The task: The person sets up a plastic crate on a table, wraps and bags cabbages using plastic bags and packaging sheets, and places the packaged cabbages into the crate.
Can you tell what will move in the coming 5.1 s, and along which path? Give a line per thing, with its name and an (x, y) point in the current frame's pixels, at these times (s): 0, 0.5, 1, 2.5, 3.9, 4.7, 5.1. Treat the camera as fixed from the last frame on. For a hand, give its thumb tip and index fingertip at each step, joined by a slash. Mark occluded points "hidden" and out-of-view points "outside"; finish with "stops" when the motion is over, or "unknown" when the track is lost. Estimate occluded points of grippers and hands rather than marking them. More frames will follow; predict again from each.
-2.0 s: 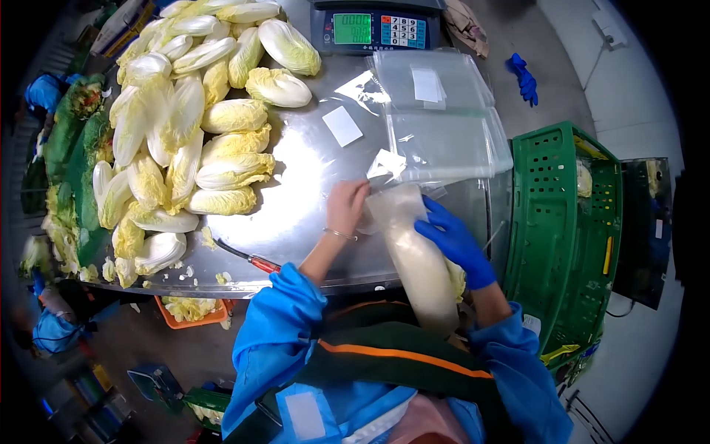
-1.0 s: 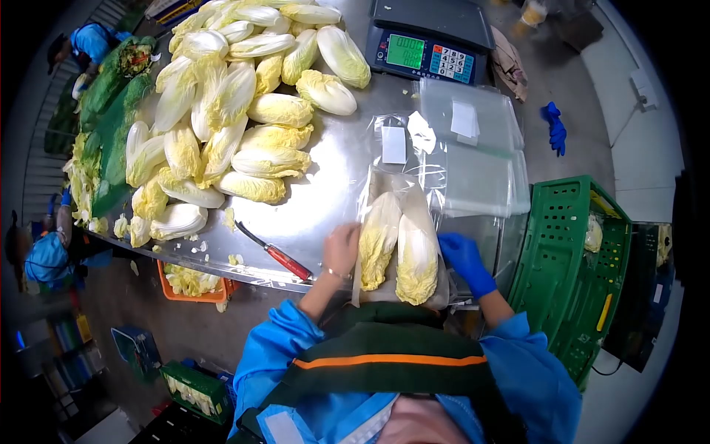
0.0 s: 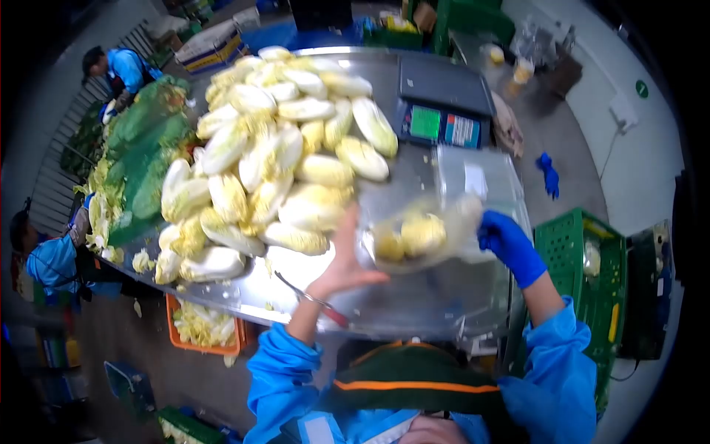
translucent plastic packaging sheet: (435, 233) (458, 215) (560, 93) (529, 190) stops
pair of napa cabbages: (406, 238) (423, 217) (425, 220) (396, 248) (400, 295) (614, 289) (584, 300)
clear plastic bag with label: (397, 239) (415, 216) (414, 215) (394, 265) (403, 295) (614, 288) (584, 300)
stack of clear plastic bags: (479, 194) (479, 194) (479, 194) (479, 194) (479, 194) (481, 210) (487, 208)
left hand: (381, 262)/(357, 207) (411, 248)/(397, 182) (420, 201)/(420, 184) (370, 330)/(372, 332) (370, 317)/(368, 286) (458, 184)/(442, 182) (469, 173)/(457, 180)
right hand: (488, 216)/(482, 222) (542, 195)/(530, 162) unknown

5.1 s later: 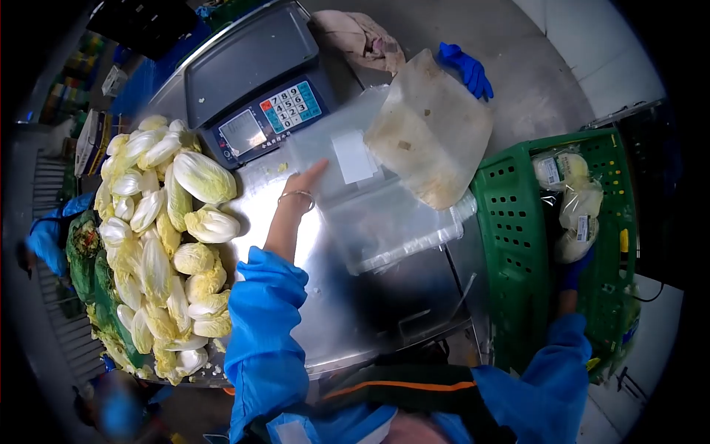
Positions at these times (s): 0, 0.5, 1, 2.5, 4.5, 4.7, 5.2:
stack of clear plastic bags: (375, 186) (381, 184) (343, 237) (371, 330) hidden (444, 433) outside
left hand: (323, 162)/(319, 172) (331, 158)/(329, 160) (299, 260)/(304, 255) (345, 365)/(334, 346) outside outside outside
right hand: (588, 244)/(581, 232) (610, 254)/(615, 242) (410, 188)/(414, 163) (414, 365)/(410, 361) unknown

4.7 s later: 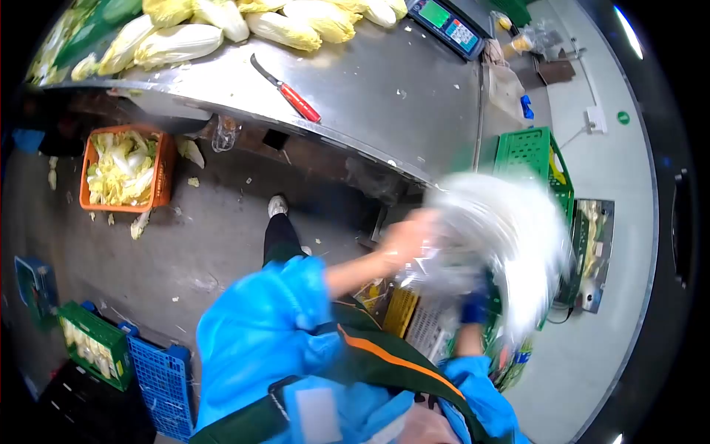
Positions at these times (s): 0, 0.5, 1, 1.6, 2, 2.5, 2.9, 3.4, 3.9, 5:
translucent plastic packaging sheet: (505, 91) (505, 91) (505, 91) (505, 91) (505, 91) (505, 91) (505, 91) (576, 58) (465, 79) (425, 59)
stack of clear plastic bags: (494, 244) (494, 244) (549, 85) (475, 94) (474, 91) (476, 83) stops
clear plastic bag with label: hidden hidden (642, 182) (534, 107) (543, 96) (543, 96) (543, 96) (599, 78) (502, 54) (471, 69)
left hand: (439, 247)/(446, 235) (435, 208)/(434, 194) (501, 81)/(498, 74) (452, 78)/(446, 66) (450, 81)/(438, 66) (445, 95)/(455, 90) (468, 120)/(484, 112) (469, 129)/(482, 117) (463, 35)/(448, 36) unknown
right hand: (459, 285)/(467, 275) (540, 274)/(540, 259) (608, 197)/(617, 186) (537, 125)/(530, 124) (478, 114)/(479, 107) (526, 88)/(523, 88) (534, 108)/(541, 133) (589, 88)/(592, 92) (507, 93)/(513, 93) (426, 111)/(435, 107)

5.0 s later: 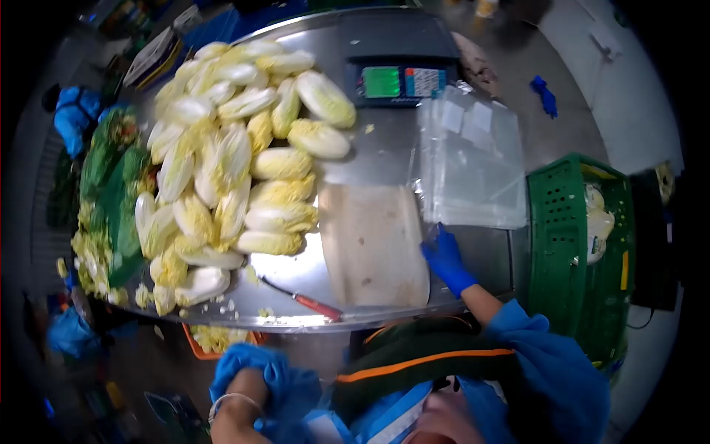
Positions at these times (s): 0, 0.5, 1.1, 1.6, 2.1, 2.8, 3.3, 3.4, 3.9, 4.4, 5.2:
napa cabbage: (280, 218) (280, 218) (276, 271) (365, 100) (382, 42) stops
napa cabbage: (234, 158) (234, 158) (234, 158) (234, 158) (235, 157) (327, 205) (346, 234) (346, 236) (343, 250) (342, 241) (304, 272)
left hand: outside (271, 271)/(265, 270) (267, 298)/(258, 272) (303, 270)/(293, 252) (229, 172)/(210, 163) (293, 244)/(288, 219) (323, 252)/(311, 214) (329, 265)/(312, 221) (335, 286)/(306, 231) (329, 282)/(310, 243) (303, 304)/(285, 283)
right hand: (429, 243)/(438, 224) (342, 236)/(335, 205) (290, 284)/(285, 246) (372, 115)/(376, 103) (407, 120)/(404, 115) (333, 190)/(322, 182) (333, 240)/(342, 196) (330, 246)/(341, 196) (326, 269)/(330, 203) (319, 264)/(326, 203) (282, 295)/(274, 238)

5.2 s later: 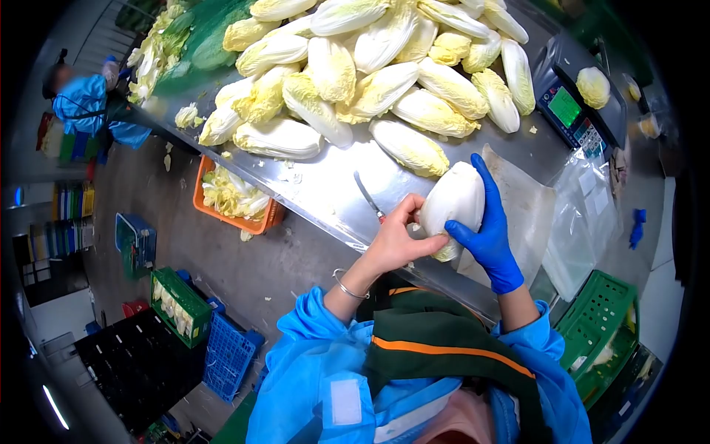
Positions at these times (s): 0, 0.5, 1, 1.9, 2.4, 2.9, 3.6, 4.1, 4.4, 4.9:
napa cabbage: (453, 209) (461, 179) (465, 179) (475, 184) (428, 128) (437, 138) stops
napa cabbage: (316, 110) (316, 110) (316, 110) (316, 110) (316, 109) (318, 113) (323, 130) (439, 228) (407, 248) (433, 205)
torn cabbage leaf: hidden hidden hidden hidden hidden hidden hidden (322, 230) (249, 172) (214, 150)
left hand: (443, 241)/(433, 206) (243, 193)/(192, 163) (449, 225)/(426, 166) (351, 182)/(321, 158) (310, 89)/(277, 97) (310, 82)/(271, 106) (258, 134)/(270, 109) (342, 223)/(350, 178) (216, 150)/(223, 135) (282, 154)/(257, 125)
right hand: (448, 222)/(476, 160) (483, 148)/(477, 138) (495, 187)/(484, 157) (488, 178)/(489, 161) (441, 169)/(437, 147) (437, 193)/(429, 177) (414, 172)/(385, 168) (461, 218)/(431, 204) (442, 242)/(405, 232) (452, 223)/(441, 170)

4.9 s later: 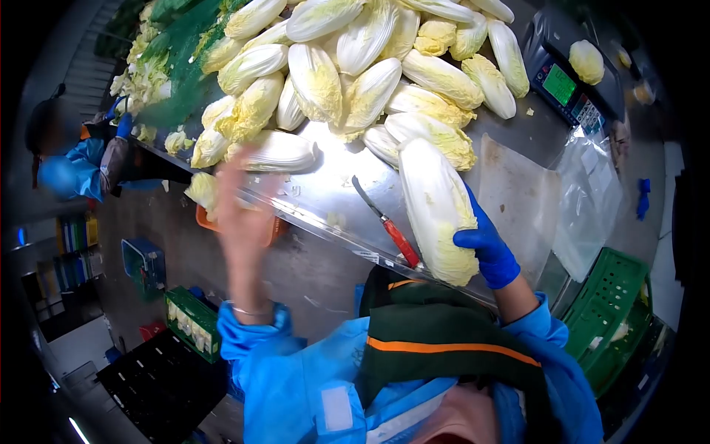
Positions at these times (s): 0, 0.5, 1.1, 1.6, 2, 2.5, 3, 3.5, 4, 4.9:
napa cabbage: (437, 211) (453, 208) (443, 214) (426, 225) (425, 212) (406, 196) (405, 195) (407, 191) (410, 189) (420, 191)
left hand: (274, 183)/(242, 158) (427, 214)/(428, 191) (387, 188)/(376, 156) (412, 213)/(405, 170) (417, 216)/(391, 162) (382, 185)/(371, 151) (382, 188)/(367, 155) (405, 219)/(346, 172) (381, 196)/(359, 157) (388, 197)/(370, 158)
right hand: (458, 236)/(441, 175) (460, 251)/(469, 166) (457, 249)/(451, 176) (455, 208)/(456, 191) (458, 209)/(462, 191) (451, 251)/(451, 228) (451, 239)/(446, 221) (447, 247)/(447, 237) (449, 225)/(447, 203) (452, 221)/(455, 213)

